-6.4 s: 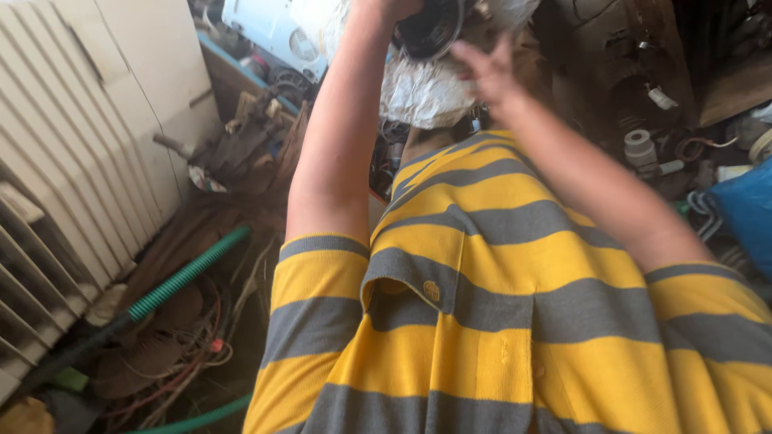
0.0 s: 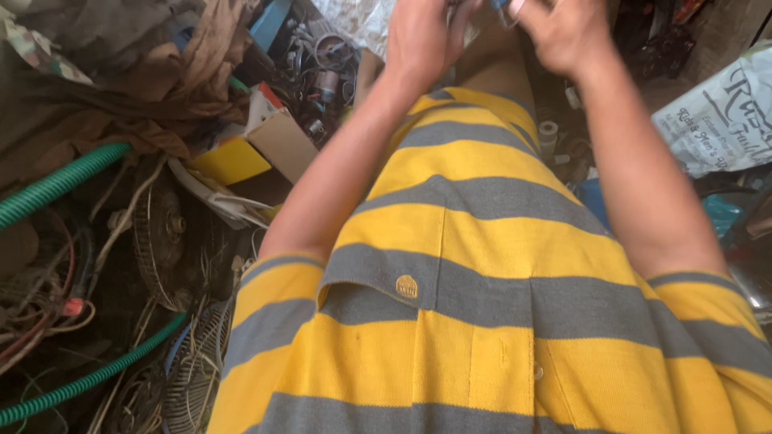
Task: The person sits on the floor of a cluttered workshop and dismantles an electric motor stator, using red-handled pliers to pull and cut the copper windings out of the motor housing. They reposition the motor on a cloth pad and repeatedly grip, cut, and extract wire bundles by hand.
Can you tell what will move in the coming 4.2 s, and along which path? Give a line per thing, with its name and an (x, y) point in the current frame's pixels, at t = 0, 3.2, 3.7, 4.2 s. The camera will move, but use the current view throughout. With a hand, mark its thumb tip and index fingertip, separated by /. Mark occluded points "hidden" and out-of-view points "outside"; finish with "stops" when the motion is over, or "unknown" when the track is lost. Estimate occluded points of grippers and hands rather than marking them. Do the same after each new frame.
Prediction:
round motor stator housing: (458, 7) hidden hidden outside

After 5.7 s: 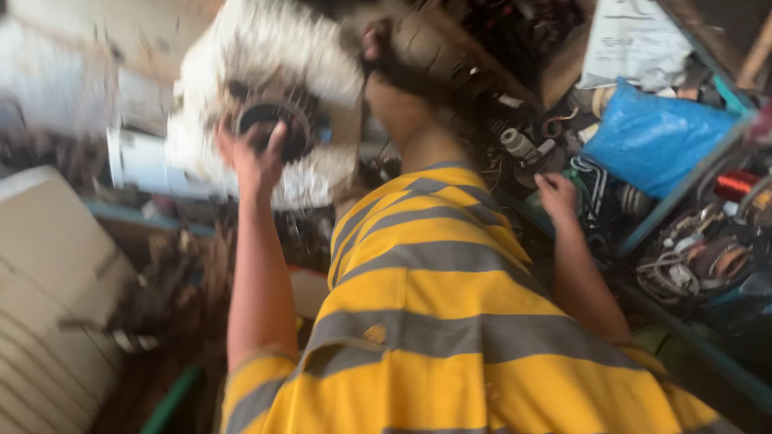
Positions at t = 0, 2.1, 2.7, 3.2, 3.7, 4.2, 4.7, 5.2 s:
round motor stator housing: (275, 127) hidden (296, 121) (281, 119) (275, 137) (275, 137) (290, 119) (304, 121)
red-handled pliers: hidden (539, 14) (611, 115) (634, 95) (362, 79) (342, 60) (440, 50) (404, 77)
right hand: (531, 168)/(536, 172) (550, 15)/outside (612, 117)/(617, 111) (728, 52)/(696, 19) outside/(332, 37) (362, 111)/(353, 89) (429, 105)/(451, 105) (407, 111)/(422, 114)

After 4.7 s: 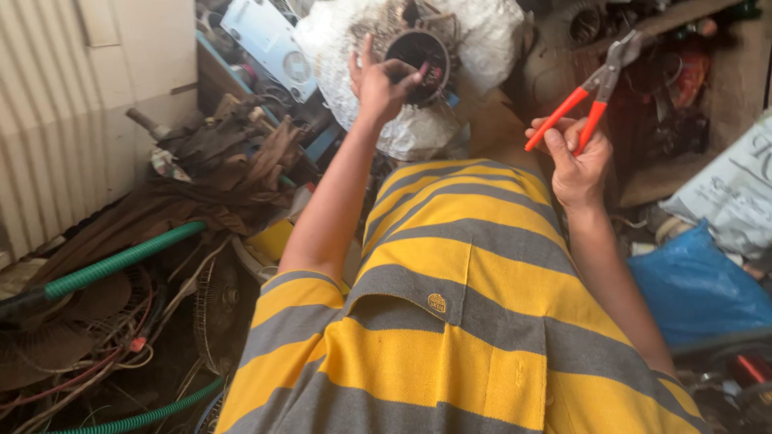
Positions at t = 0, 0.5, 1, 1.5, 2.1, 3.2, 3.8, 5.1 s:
round motor stator housing: (417, 66) (429, 75) (435, 74) (443, 73) (441, 65) (451, 70) (438, 78) (428, 84)
red-handled pliers: (594, 92) (547, 94) (508, 98) (511, 95) (484, 104) (491, 98) (480, 103) (493, 106)
left hand: (421, 79)/(413, 69) (443, 95)/(429, 83) unknown
right hand: (548, 131)/(567, 143) (527, 124)/(538, 134) (504, 132)/(495, 119) (512, 134)/(502, 116) (497, 134)/(482, 121) (502, 102)/(505, 120) (487, 109)/(488, 128) (499, 116)/(496, 131)

